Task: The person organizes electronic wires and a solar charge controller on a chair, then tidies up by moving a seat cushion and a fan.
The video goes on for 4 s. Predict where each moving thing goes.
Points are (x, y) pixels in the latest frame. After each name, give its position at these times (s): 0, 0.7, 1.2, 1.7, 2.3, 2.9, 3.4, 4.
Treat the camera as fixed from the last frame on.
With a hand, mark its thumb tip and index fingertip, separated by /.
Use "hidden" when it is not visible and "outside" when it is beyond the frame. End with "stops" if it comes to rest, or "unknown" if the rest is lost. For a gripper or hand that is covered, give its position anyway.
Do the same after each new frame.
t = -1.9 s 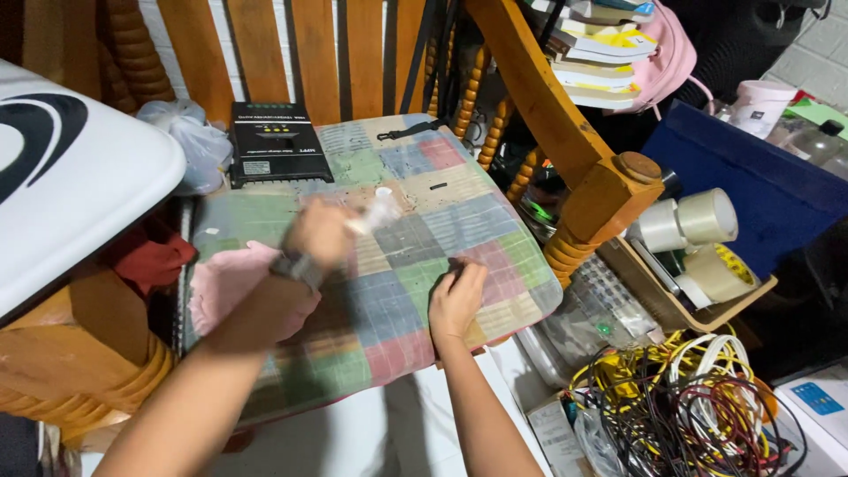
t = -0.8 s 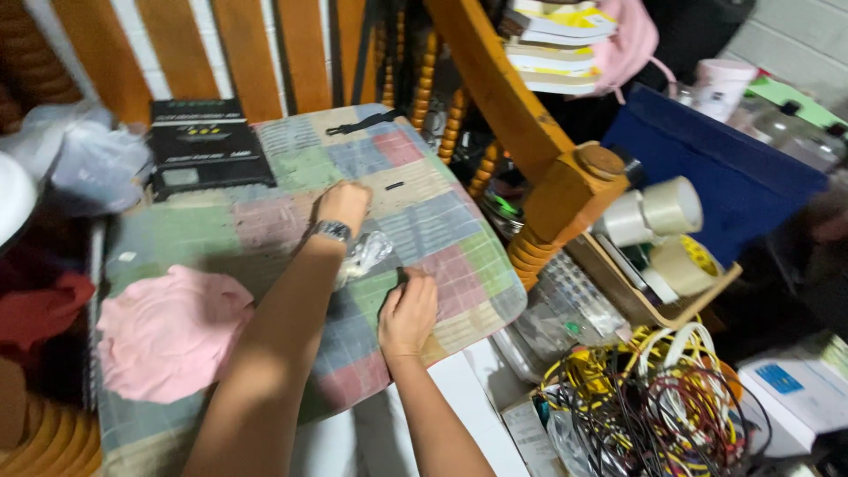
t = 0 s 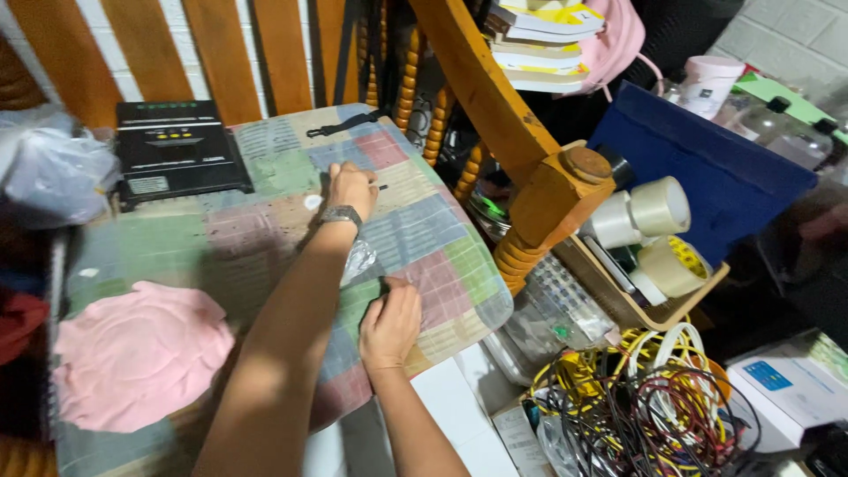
small white round cap: (313, 201) (312, 201) (365, 286) (452, 452) hidden hidden hidden hidden
left hand: (374, 185)/(376, 178) (320, 208)/(301, 207) (365, 295)/(357, 281) (455, 465)/(437, 427) outside/(525, 466) (449, 423)/(445, 404) (439, 441)/(441, 421) (278, 422)/(281, 412)
right hand: (382, 298)/(387, 279) (377, 302)/(379, 284) (359, 301)/(367, 280) (453, 425)/(433, 408) (535, 426)/(526, 422) (480, 451)/(476, 439) (556, 409)/(545, 401) (643, 315)/(658, 304)

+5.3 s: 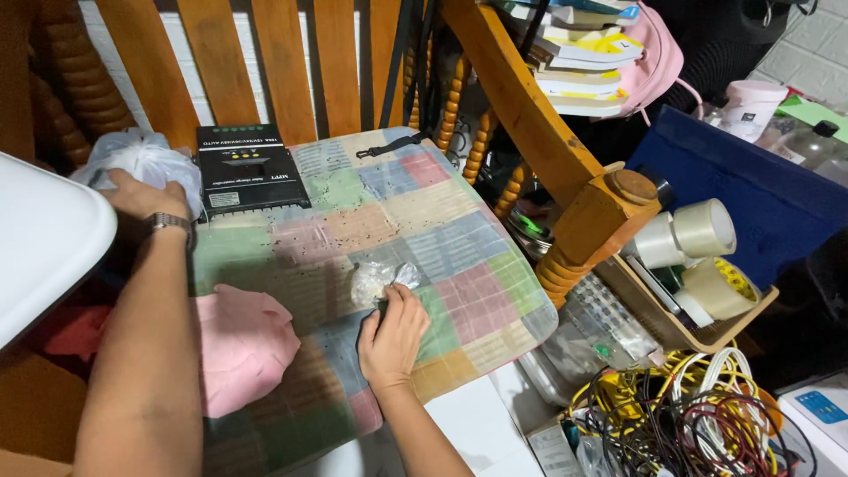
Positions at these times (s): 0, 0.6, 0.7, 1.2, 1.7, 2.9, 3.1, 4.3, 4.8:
knotted pale blue plastic bag: (143, 170) (159, 186) (202, 198) (374, 417) (378, 424) outside (673, 442) (675, 476) (675, 476)
shiny silver tube: hidden hidden hidden (3, 389) (3, 389) (3, 389) (3, 389) (3, 389) (131, 233)
left hand: (177, 189)/(108, 183) (154, 190)/(119, 187) (195, 217)/(154, 204) (364, 425)/(360, 414) outside/(352, 472) (336, 468)/(329, 413) (336, 470)/(334, 417) (350, 450)/(333, 400) (178, 247)/(181, 261)
right hand: (374, 313)/(389, 286) (370, 321)/(391, 293) (379, 319)/(404, 293) (395, 407)/(402, 348) (401, 412)/(430, 368) (771, 460)/(781, 448) (681, 456)/(689, 410) (467, 371)/(472, 344) (403, 310)/(419, 288)

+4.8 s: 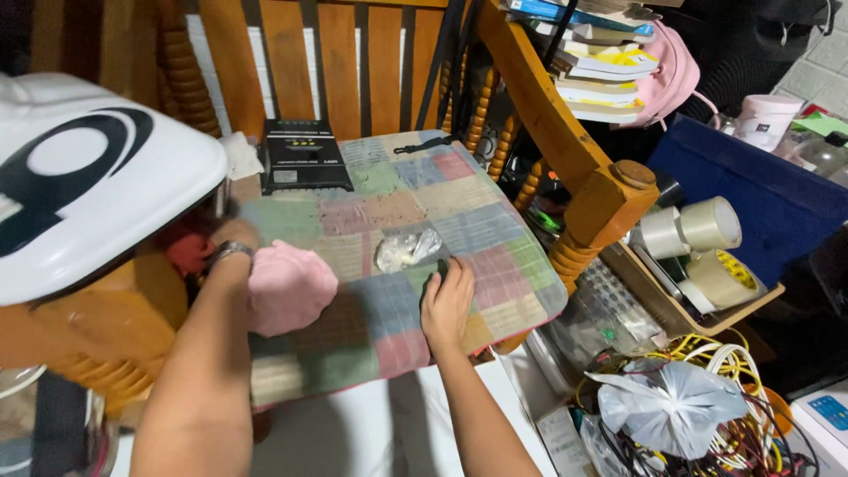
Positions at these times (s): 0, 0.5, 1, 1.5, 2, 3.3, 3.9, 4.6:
shiny silver tube: (221, 205) (223, 167) (323, 211) (388, 308) (412, 382) (415, 387) (423, 373) outside
left hand: (250, 222)/(250, 235) (258, 196)/(230, 187) (317, 175)/(320, 184) (392, 307)/(413, 284) (396, 339)/(405, 324) (405, 347)/(392, 317) (397, 353)/(392, 325) (379, 335)/(382, 327)
right hand: (434, 275)/(448, 258) (426, 281)/(438, 261) (438, 281)/(445, 262) (438, 405)/(438, 373) (479, 384)/(460, 391) (493, 389)/(456, 395) (488, 399)/(495, 359) outside

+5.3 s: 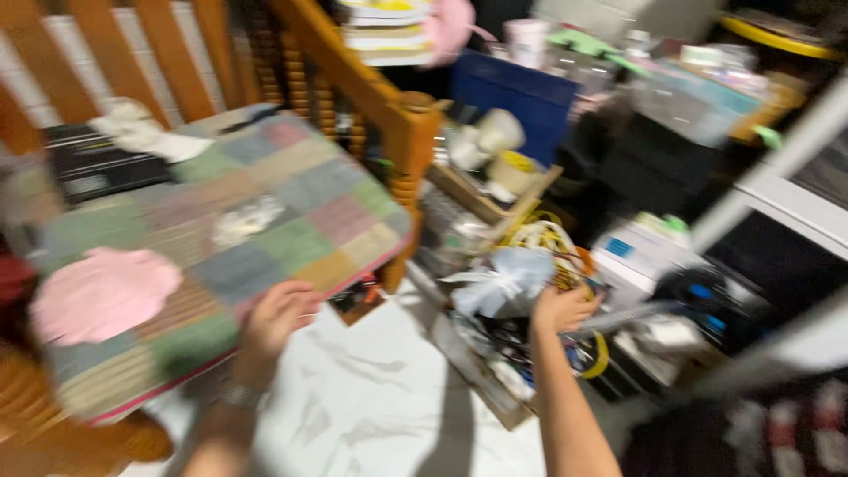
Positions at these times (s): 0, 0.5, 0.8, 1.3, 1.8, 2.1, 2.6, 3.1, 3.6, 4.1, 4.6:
shiny silver tube: (623, 318) (583, 312) stops
shiny silver tube: outside outside outside (9, 178) (29, 165) (25, 187) (20, 186) (9, 149) (160, 48) (227, 199) (562, 246)
left hand: (298, 297)/(307, 288) (228, 261)/(229, 256) (78, 229)/(55, 238) (61, 225)/(52, 230) (50, 223)/(35, 239) (40, 238)/(29, 264) (45, 234)/(24, 258) (69, 172)/(41, 186) (229, 114)/(214, 119) (279, 228)/(292, 235) (314, 267)/(311, 254)
right hand: (551, 282)/(579, 284) (320, 241)/(325, 218) (283, 216)/(298, 198) (289, 226)/(300, 204) (295, 230)/(304, 209) (295, 230)/(304, 208) (294, 231)/(304, 210) (294, 232)/(304, 211) (292, 233)/(309, 210) (307, 285)/(303, 258) (510, 262)/(530, 268)

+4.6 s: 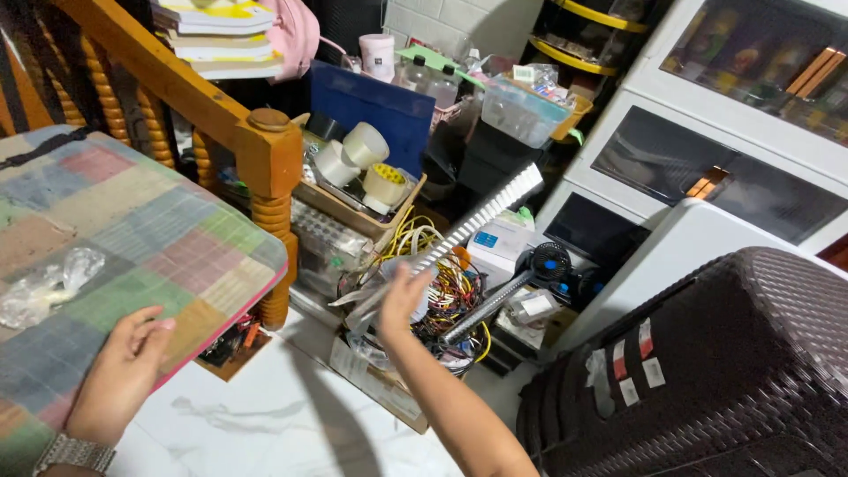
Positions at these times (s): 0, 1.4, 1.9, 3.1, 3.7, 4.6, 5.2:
small clear bag of white pieces: (49, 286) (49, 286) (140, 271) hidden hidden hidden hidden
shiny silver tube: (448, 244) (513, 285) stops
black solar charge controller: outside outside outside outside outside (116, 278) (102, 272)
left hand: (167, 329)/(159, 313) outside outside outside outside (101, 297)/(69, 336) outside
right hand: (403, 268)/(423, 269) (100, 308)/(43, 270) (161, 268)/(136, 259) (170, 256)/(163, 235) (176, 263)/(167, 242) (230, 228)/(217, 226) (218, 236)/(209, 208)

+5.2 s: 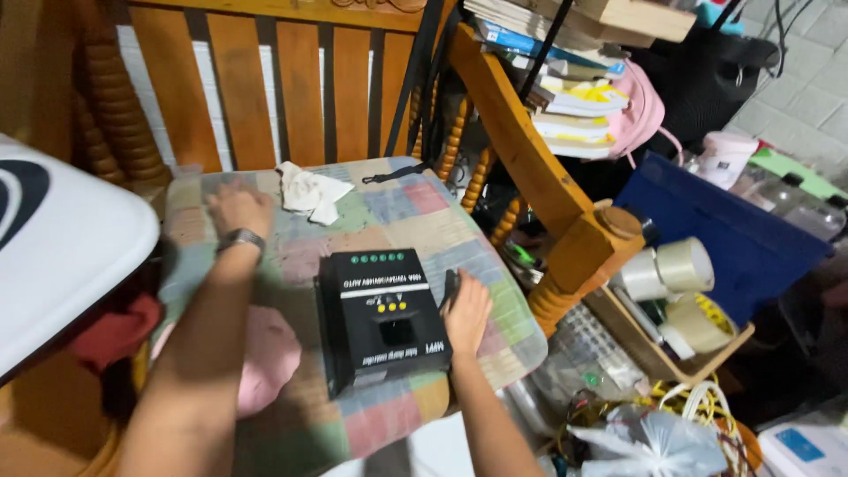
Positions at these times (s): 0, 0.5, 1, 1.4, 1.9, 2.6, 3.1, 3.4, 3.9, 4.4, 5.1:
crumpled white cloth: (311, 192) (311, 192) (311, 192) (311, 192) (335, 126) (473, 356) (332, 404) (296, 390) (271, 384) (275, 384) (310, 404)
black solar charge controller: (384, 315) (384, 315) (384, 315) (384, 315) (384, 315) (384, 315) (384, 315) (363, 316) (340, 352) (551, 446) outside
left hand: (263, 193)/(251, 194) (221, 180)/(171, 156) (205, 187)/(195, 174) (247, 159)/(241, 146) (339, 167)/(332, 154) (452, 348)/(453, 325) (324, 429)/(326, 395) (281, 412)/(286, 383) (264, 394)/(269, 382) (264, 412)/(274, 404) (302, 428)/(310, 421)
right hand: (454, 295)/(461, 268) (456, 286)/(461, 263) (454, 287)/(459, 263) (452, 288)/(456, 266) (456, 297)/(462, 273) (480, 351)/(477, 314) (419, 306)/(420, 314) (418, 303)/(427, 339) (376, 342)/(364, 347) (596, 423)/(572, 410) outside

